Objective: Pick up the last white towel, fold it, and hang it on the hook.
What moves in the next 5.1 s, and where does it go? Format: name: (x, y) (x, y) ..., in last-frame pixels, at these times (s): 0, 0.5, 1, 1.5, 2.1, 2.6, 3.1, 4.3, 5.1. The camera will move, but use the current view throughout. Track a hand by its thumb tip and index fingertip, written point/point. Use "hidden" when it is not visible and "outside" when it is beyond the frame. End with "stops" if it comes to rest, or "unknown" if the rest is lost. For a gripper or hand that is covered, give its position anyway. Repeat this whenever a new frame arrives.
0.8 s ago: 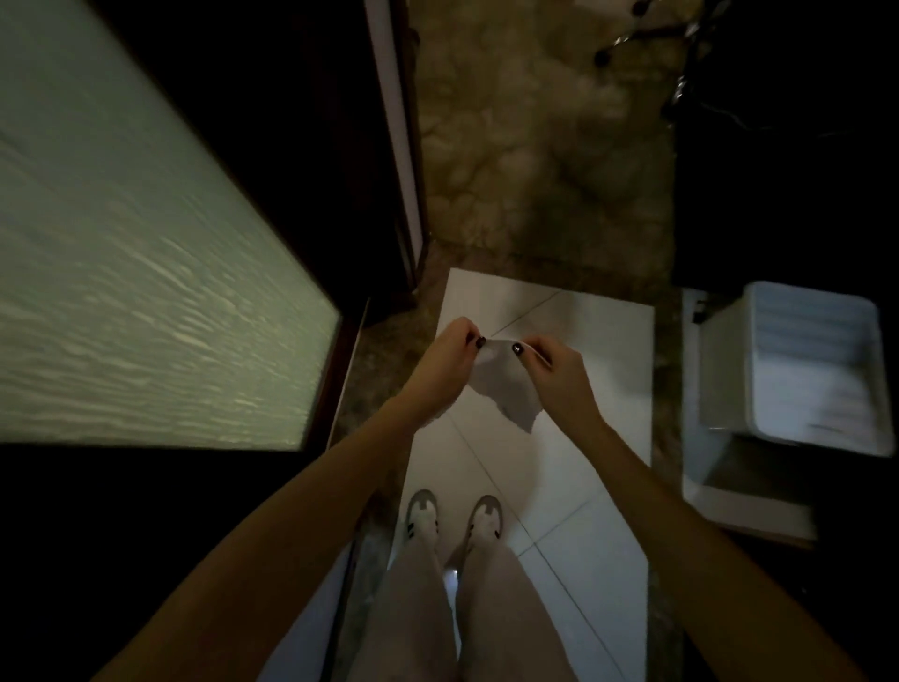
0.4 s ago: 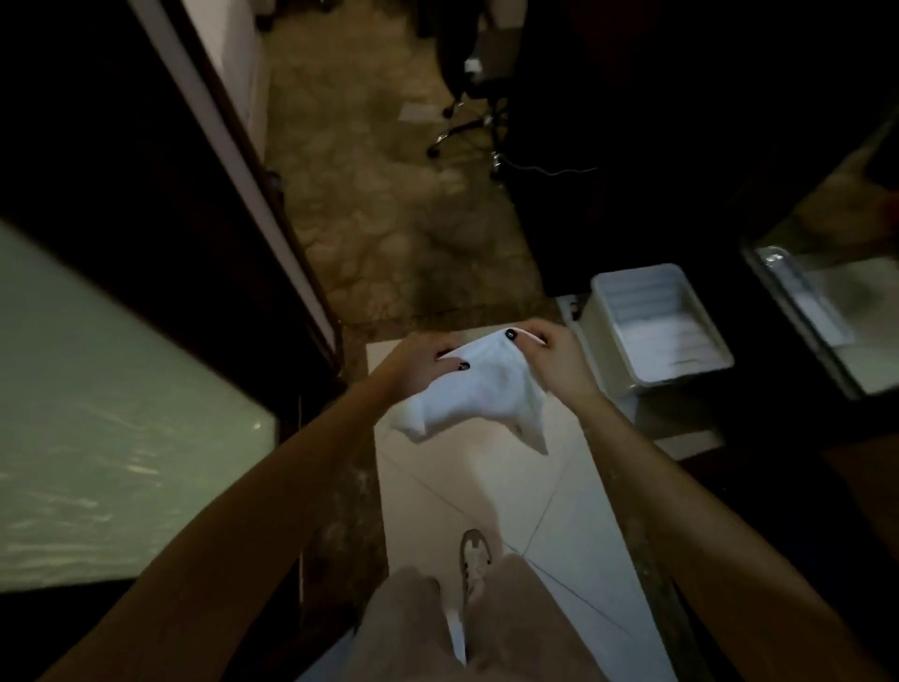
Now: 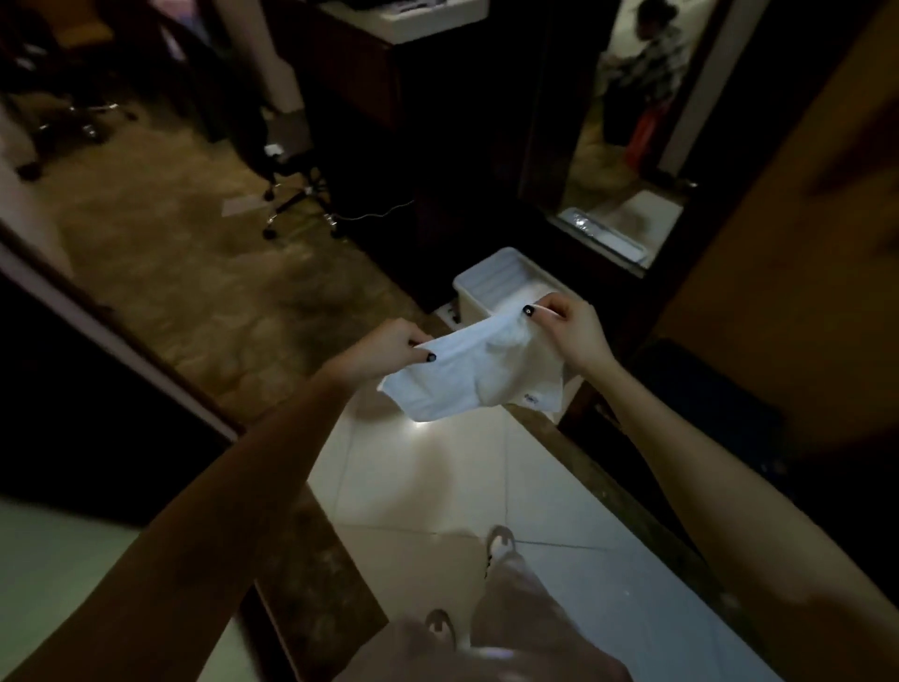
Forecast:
small white towel: (480, 366) (653, 410) (887, 390) outside outside outside outside outside outside
left hand: (431, 357)/(426, 360) (593, 316)/(576, 326) (866, 285)/(867, 288) outside outside outside outside outside outside
right hand: (531, 310)/(532, 326) (793, 345)/(794, 368) outside outside outside outside outside outside outside

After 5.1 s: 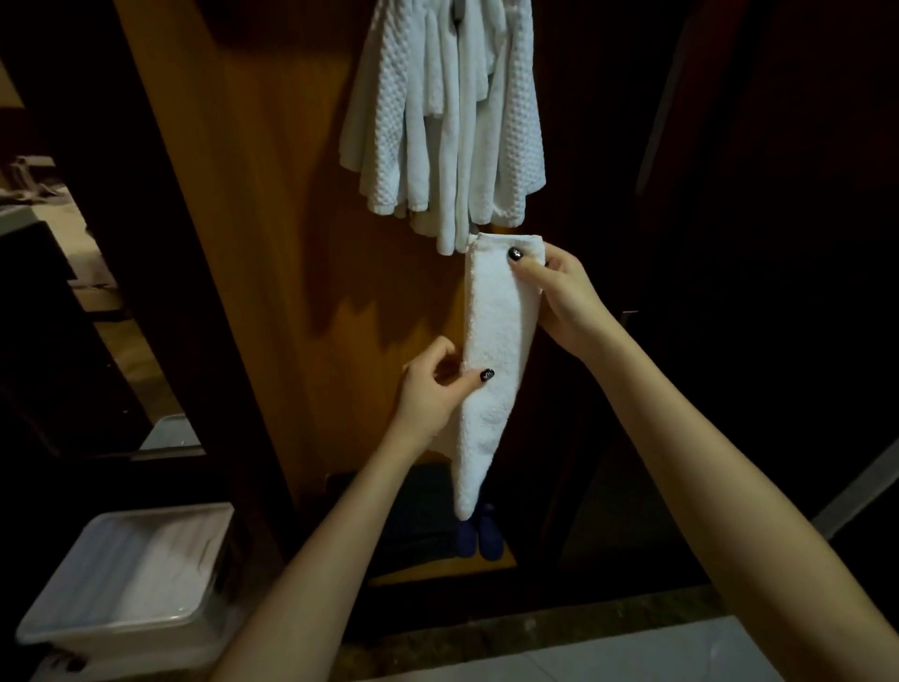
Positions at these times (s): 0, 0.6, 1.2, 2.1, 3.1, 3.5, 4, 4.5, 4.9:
small white towel: (494, 359) (504, 328) (508, 320) (509, 308) (483, 183) (460, 78) outside outside outside
left hand: (485, 370)/(465, 369) (481, 379)/(458, 391) (475, 388)/(437, 412) (458, 386)/(470, 376) (372, 200)/(376, 187) (338, 63)/(348, 53) outside outside outside
right hand: (505, 259)/(495, 257) (545, 211)/(529, 216) (551, 203)/(531, 202) (575, 217)/(567, 210) (603, 163)/(606, 159) (597, 75)/(599, 78) outside outside outside/(535, 3)

